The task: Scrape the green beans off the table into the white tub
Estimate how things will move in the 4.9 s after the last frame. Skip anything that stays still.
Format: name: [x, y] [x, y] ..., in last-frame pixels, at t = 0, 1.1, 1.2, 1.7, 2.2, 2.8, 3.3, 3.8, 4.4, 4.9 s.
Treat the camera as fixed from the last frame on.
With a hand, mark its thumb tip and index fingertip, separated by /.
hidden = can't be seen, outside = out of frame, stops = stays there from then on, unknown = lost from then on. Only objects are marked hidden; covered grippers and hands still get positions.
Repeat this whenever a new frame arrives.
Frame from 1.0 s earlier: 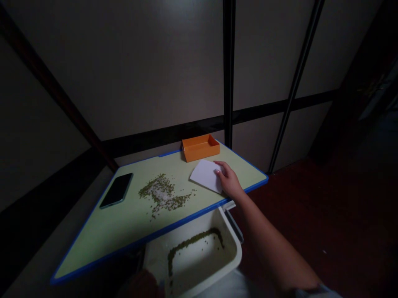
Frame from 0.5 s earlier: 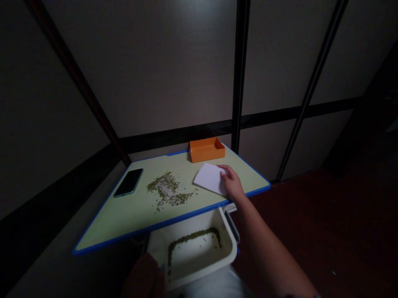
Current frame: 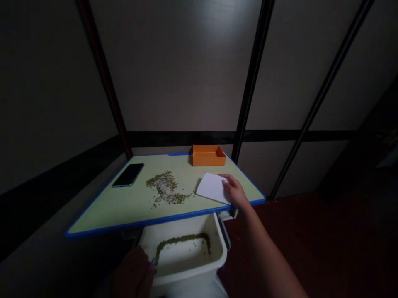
left hand: [154, 264]/[154, 266] [152, 264]/[153, 277] [153, 265]/[155, 279] stops
right hand: [223, 182]/[220, 177] [215, 181]/[211, 175] [216, 182]/[213, 176] [220, 181]/[217, 176] [221, 181]/[217, 176] [219, 182]/[216, 177] stops

